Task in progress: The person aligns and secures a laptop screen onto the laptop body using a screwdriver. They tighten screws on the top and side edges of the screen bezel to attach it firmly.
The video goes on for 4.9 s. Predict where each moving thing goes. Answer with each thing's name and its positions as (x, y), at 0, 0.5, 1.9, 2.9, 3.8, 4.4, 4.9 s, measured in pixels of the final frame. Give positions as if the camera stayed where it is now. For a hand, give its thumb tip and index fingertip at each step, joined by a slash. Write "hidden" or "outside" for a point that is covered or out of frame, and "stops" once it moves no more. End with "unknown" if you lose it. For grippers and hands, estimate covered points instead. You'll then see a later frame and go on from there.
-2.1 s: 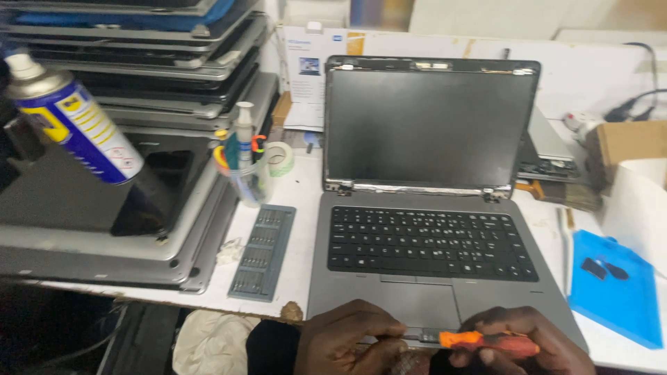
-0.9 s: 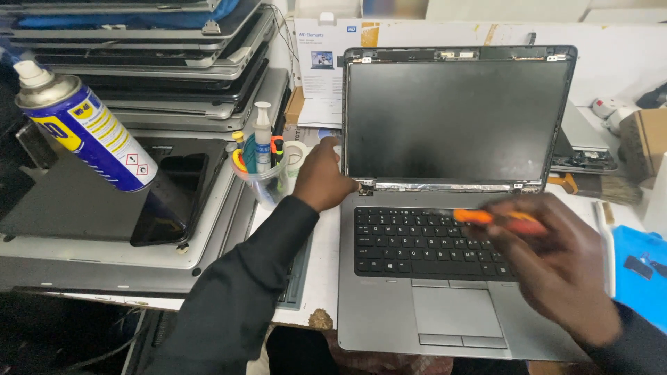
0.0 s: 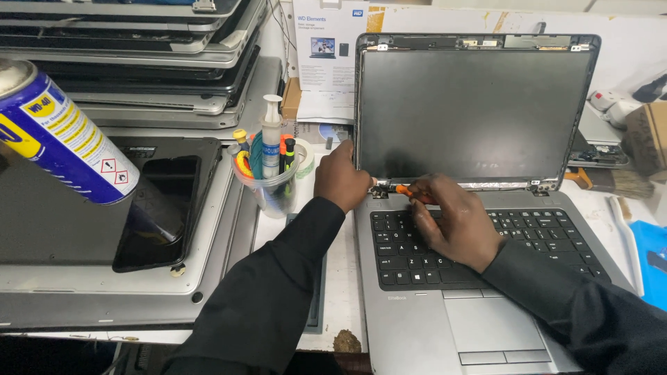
orange and red screwdriver: (409, 191) (402, 190) (382, 196) (381, 202) (403, 204) (401, 193) (400, 185)
left hand: (366, 179)/(357, 162) (364, 179)/(356, 162) (352, 177)/(351, 157) (358, 174)/(355, 157) stops
right hand: (416, 204)/(411, 188) (410, 207)/(402, 194) (389, 203)/(380, 182) (382, 209)/(377, 197) (386, 197)/(386, 193) (396, 199)/(389, 192) (395, 191)/(401, 184)

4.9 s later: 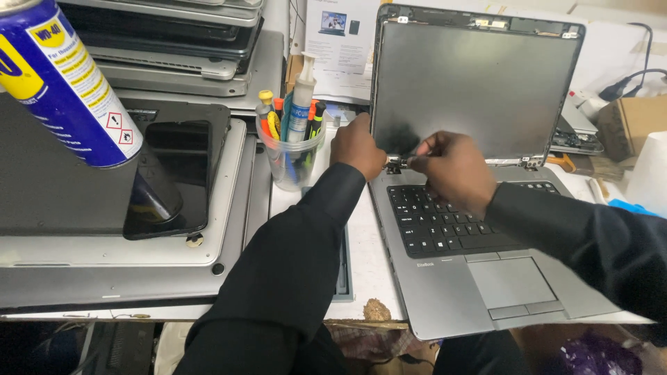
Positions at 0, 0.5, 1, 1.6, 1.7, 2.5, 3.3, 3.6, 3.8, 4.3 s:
orange and red screwdriver: (419, 158) hidden hidden (424, 138) (432, 147) (422, 163) (415, 173) (420, 167) (424, 164) (526, 217)
left hand: (375, 152)/(368, 129) (374, 150)/(367, 130) (376, 153)/(367, 136) (378, 153)/(369, 130) (378, 154)/(369, 132) (378, 154)/(371, 130) (377, 155)/(371, 134) (375, 155)/(370, 134) (377, 155)/(371, 132) (388, 159)/(374, 132)
right hand: (413, 164)/(419, 157) (417, 166)/(411, 161) (418, 174)/(411, 168) (416, 144)/(413, 138) (418, 154)/(414, 149) (415, 169)/(414, 158) (415, 179)/(412, 165) (416, 174)/(410, 171) (417, 166)/(415, 162) (518, 227)/(515, 215)

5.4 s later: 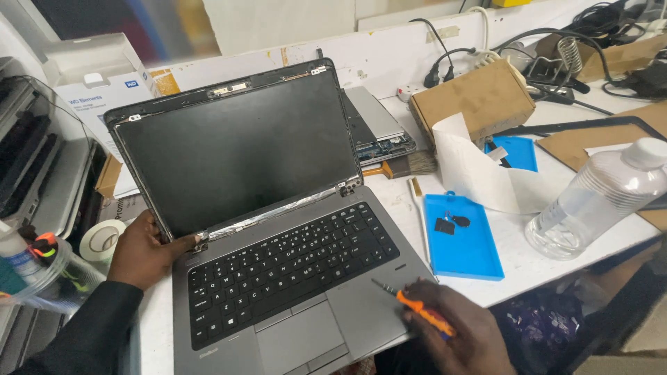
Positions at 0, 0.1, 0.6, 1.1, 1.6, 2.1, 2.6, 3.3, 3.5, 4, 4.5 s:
orange and red screwdriver: (420, 309) (419, 322) (416, 220) (383, 197) (382, 196) (371, 194) (367, 194) (360, 194) (356, 191) (359, 188) hidden
left hand: (196, 238)/(180, 216) (197, 237)/(182, 216) (193, 241)/(173, 216) (326, 172)/(344, 139) (351, 173)/(368, 161) (360, 167)/(369, 157) (367, 155)/(365, 155) (365, 160)/(364, 157) (361, 162)/(364, 156) stops
right hand: (408, 318)/(406, 299) (407, 326)/(410, 310) (411, 230)/(404, 223) (374, 200)/(370, 191) (373, 201)/(369, 192) (362, 198)/(364, 189) (355, 212)/(354, 200) (358, 200)/(360, 193) (355, 203)/(351, 189) (362, 200)/(351, 197) (358, 196)/(353, 196)

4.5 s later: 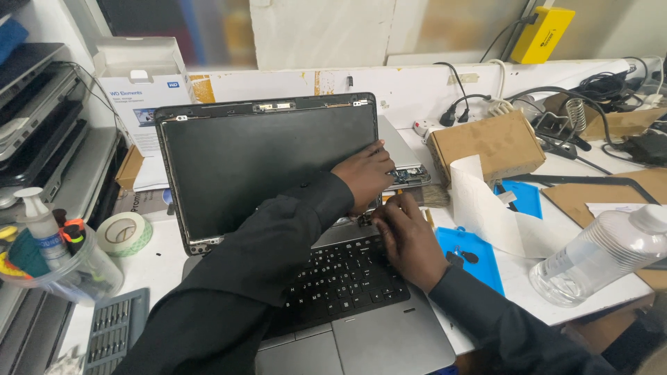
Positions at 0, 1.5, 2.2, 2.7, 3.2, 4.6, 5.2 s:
orange and red screwdriver: hidden (430, 266) (434, 277) (433, 278) (448, 187) (379, 98) (368, 99)
left hand: (378, 189)/(385, 184) (371, 270)/(369, 253) (368, 274)/(371, 265) (373, 281)/(372, 257) (333, 169)/(332, 144) (350, 119)/(345, 99) (347, 120)/(340, 111)
right hand: (379, 222)/(375, 222) (437, 273)/(436, 273) (442, 285)/(442, 285) (443, 284)/(440, 284) (453, 186)/(455, 191) (389, 97)/(385, 96) (364, 100)/(366, 87)

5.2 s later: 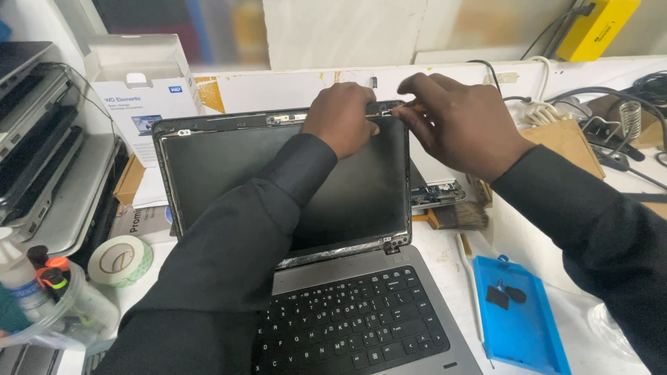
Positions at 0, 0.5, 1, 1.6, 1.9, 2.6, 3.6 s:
orange and red screwdriver: (406, 110) (401, 112) (397, 111) (395, 110) (394, 113) (401, 114) outside
left hand: (373, 129)/(364, 118) (373, 130)/(362, 119) (370, 123)/(368, 98) (370, 124)/(367, 100) (369, 123)/(369, 99) (368, 125)/(367, 101) (436, 237)/(451, 209)
right hand: (401, 112)/(404, 95) (401, 110)/(402, 88) (404, 113)/(390, 90) (404, 113)/(390, 95) (409, 115)/(391, 97) (407, 122)/(394, 107) outside

